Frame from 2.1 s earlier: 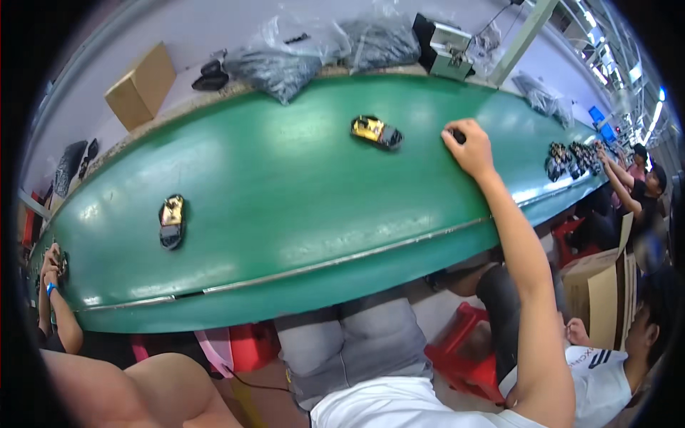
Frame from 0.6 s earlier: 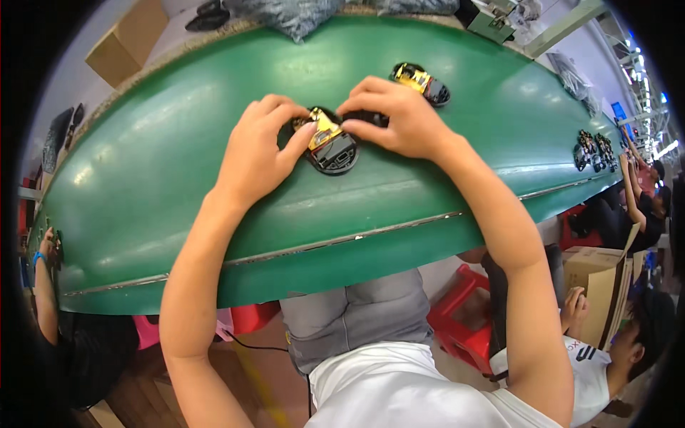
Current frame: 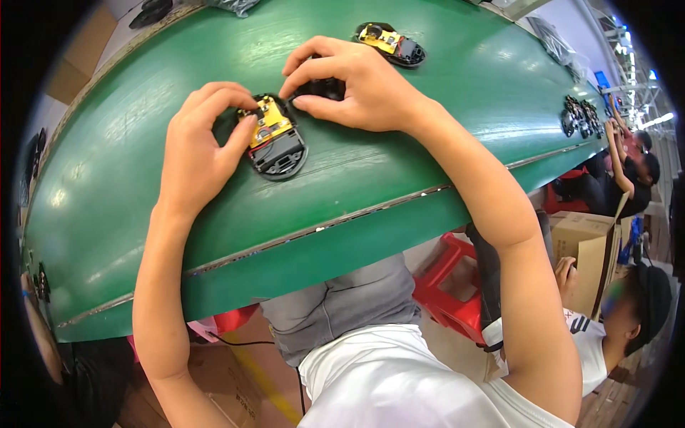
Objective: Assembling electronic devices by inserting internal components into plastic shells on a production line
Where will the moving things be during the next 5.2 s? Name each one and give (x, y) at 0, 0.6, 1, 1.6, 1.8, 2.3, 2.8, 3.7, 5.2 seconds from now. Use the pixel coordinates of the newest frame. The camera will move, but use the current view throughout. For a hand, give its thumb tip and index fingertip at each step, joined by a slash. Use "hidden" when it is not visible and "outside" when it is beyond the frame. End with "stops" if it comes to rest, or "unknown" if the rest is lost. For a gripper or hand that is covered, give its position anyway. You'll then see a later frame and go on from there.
open black mouse base with yellow circuit board: (272, 137) (276, 134) (277, 135) (281, 137) (286, 136) (287, 135) (263, 157) (245, 155) (299, 165)
left hand: (249, 119)/(247, 105) (250, 117)/(245, 106) (258, 112)/(250, 102) (260, 113)/(251, 104) (263, 113)/(256, 104) (263, 116)/(256, 102) (240, 133)/(246, 117) (257, 166)/(260, 127) (278, 204)/(291, 159)
right hand: (304, 103)/(292, 90) (306, 115)/(300, 103) (290, 134)/(274, 123) (289, 136)/(277, 124) (293, 134)/(282, 120) (298, 133)/(292, 126) (299, 148)/(290, 149) (264, 147)/(263, 139) (326, 120)/(311, 107)

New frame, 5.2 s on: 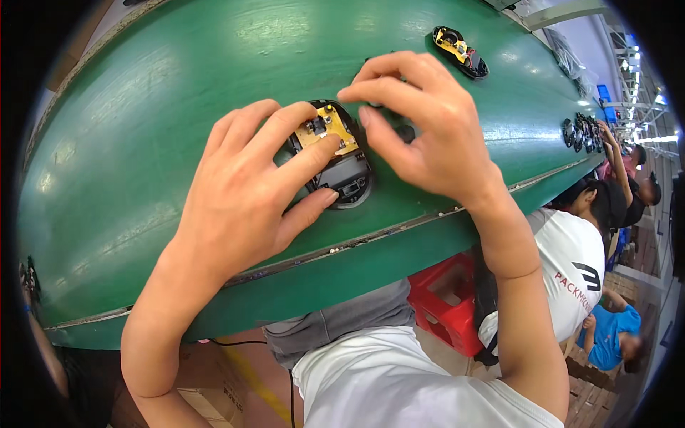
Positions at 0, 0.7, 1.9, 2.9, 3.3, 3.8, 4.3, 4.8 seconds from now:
open black mouse base with yellow circuit board: (332, 153) (367, 113) (403, 120) (409, 120) (413, 119) (414, 121) (418, 122) (420, 122)
black scroll wheel: hidden hidden (411, 73) (408, 103) (410, 102) stops
left hand: (308, 191)/(330, 145) (355, 122)/(366, 105) (393, 133)/(404, 114) (396, 135)/(409, 116) (401, 107)/(403, 92) (403, 107)/(400, 95) (406, 106)/(405, 97) (405, 106)/(406, 100)
right hand: (369, 111)/(358, 96) (380, 88)/(378, 80) (406, 82)/(404, 74) (411, 107)/(411, 97) (413, 108)/(414, 98) (421, 102)/(419, 96) stops

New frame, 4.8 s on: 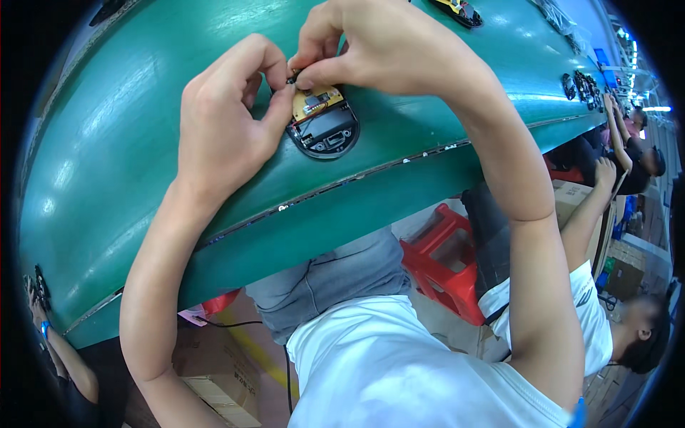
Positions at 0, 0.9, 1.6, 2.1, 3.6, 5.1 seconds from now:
open black mouse base with yellow circuit board: (320, 112) (308, 114) (313, 108) (315, 114) (306, 83) hidden
bunch of black scroll wheels: (377, 19) (377, 19) (377, 19) (377, 19) (377, 19) (237, 26)
black scroll wheel: (296, 77) (304, 78) (315, 69) (313, 71) (291, 61) hidden
left hand: (281, 88)/(274, 74) (286, 86)/(281, 79) (291, 80)/(280, 79) (298, 78)/(288, 78) (285, 121)/(290, 53) (227, 20)/(273, 26)
right hand: (314, 74)/(315, 64) (318, 82)/(316, 64) (319, 85)/(321, 69) (326, 78)/(330, 68) (401, 19)/outside (205, 28)/(218, 18)

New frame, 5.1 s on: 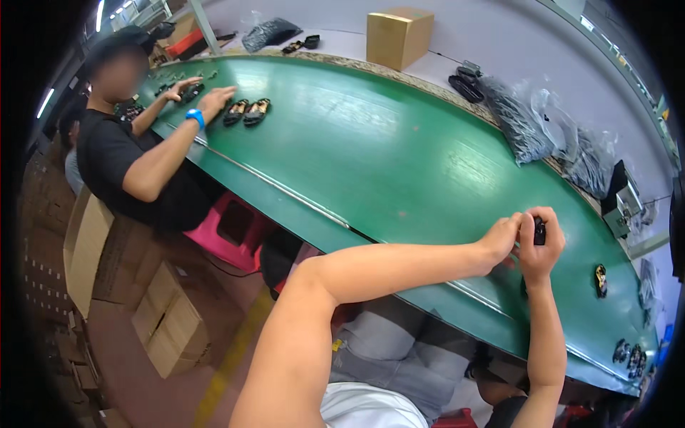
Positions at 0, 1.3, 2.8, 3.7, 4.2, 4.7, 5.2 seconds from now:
bunch of black scroll wheels: (537, 231) (508, 209) (504, 218) (503, 237) (505, 228) (502, 229) (491, 217)
left hand: (525, 214)/(530, 233) (512, 180)/(521, 202) (526, 201)/(519, 216) (528, 223)/(521, 236) (534, 215)/(523, 228) (528, 217)/(520, 231) (499, 225)/(497, 212)
right hand: (528, 216)/(531, 216) (508, 224)/(524, 194) unknown

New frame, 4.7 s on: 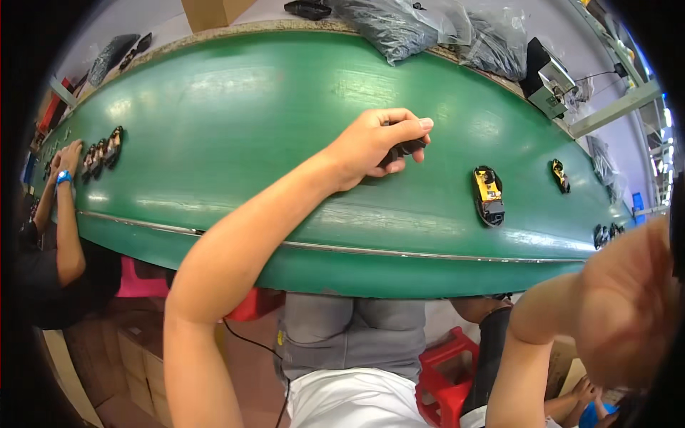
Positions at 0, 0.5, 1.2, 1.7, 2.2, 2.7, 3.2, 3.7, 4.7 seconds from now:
bunch of black scroll wheels: (402, 148) (387, 137) (386, 145) (389, 141) (386, 144) (382, 141) (382, 144) (413, 146) (418, 192)
left hand: (429, 123)/(426, 144) (397, 144)/(389, 130) (388, 154)/(403, 126) (386, 148)/(406, 122) (381, 148)/(397, 123) (380, 142)/(393, 126) (387, 142)/(398, 125) (390, 150)/(401, 134) (418, 218)/(427, 145)

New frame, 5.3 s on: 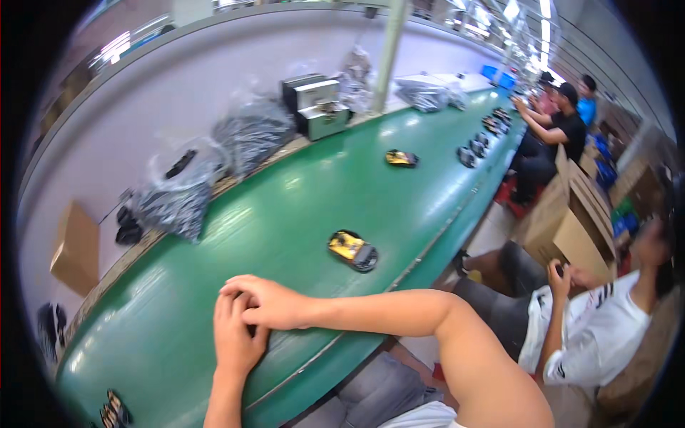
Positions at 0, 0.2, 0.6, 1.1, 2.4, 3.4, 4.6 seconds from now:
bunch of black scroll wheels: (252, 326) (234, 329) (228, 323) (223, 322) (220, 326) (219, 324) (227, 318)
left hand: (262, 320)/(247, 297) (247, 323)/(236, 303) (238, 324)/(228, 306) (230, 318)/(223, 302) (228, 321)/(223, 311) (225, 317)/(222, 309) (234, 311)/(225, 299)

